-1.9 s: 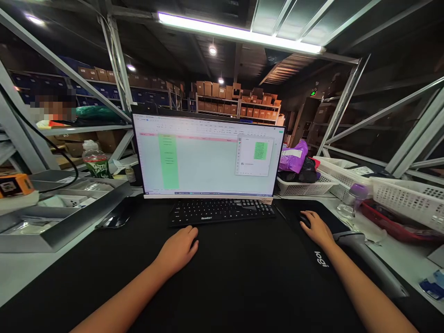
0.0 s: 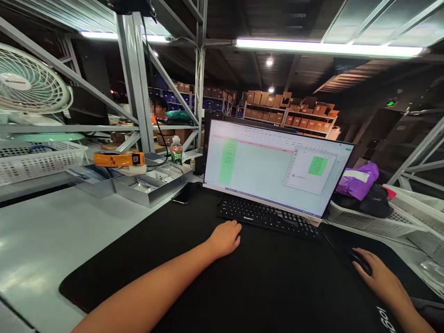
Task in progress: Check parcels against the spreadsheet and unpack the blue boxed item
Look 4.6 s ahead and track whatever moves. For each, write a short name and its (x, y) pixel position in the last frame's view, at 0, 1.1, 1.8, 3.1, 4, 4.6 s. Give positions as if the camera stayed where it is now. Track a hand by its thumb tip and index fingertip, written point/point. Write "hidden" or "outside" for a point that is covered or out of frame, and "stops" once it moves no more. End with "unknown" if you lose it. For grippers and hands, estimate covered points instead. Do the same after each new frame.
left hand: (239, 237)/(238, 236) (240, 230)/(237, 215) (245, 225)/(243, 211) (242, 226)/(243, 213) (242, 227)/(243, 213) (241, 223)/(243, 211)
right hand: (354, 262)/(352, 251) (355, 261)/(352, 250) (356, 262)/(354, 249) (359, 262)/(360, 251) (359, 261)/(362, 253) (364, 261)/(364, 251)

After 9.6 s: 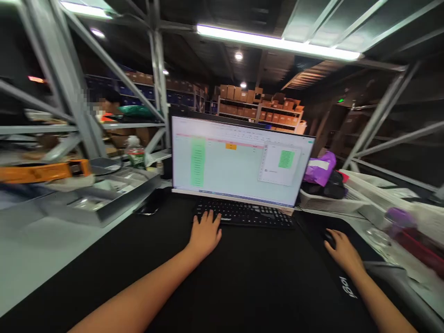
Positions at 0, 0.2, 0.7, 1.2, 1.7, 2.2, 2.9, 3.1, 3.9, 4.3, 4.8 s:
black computer mouse: (330, 240) (325, 238) stops

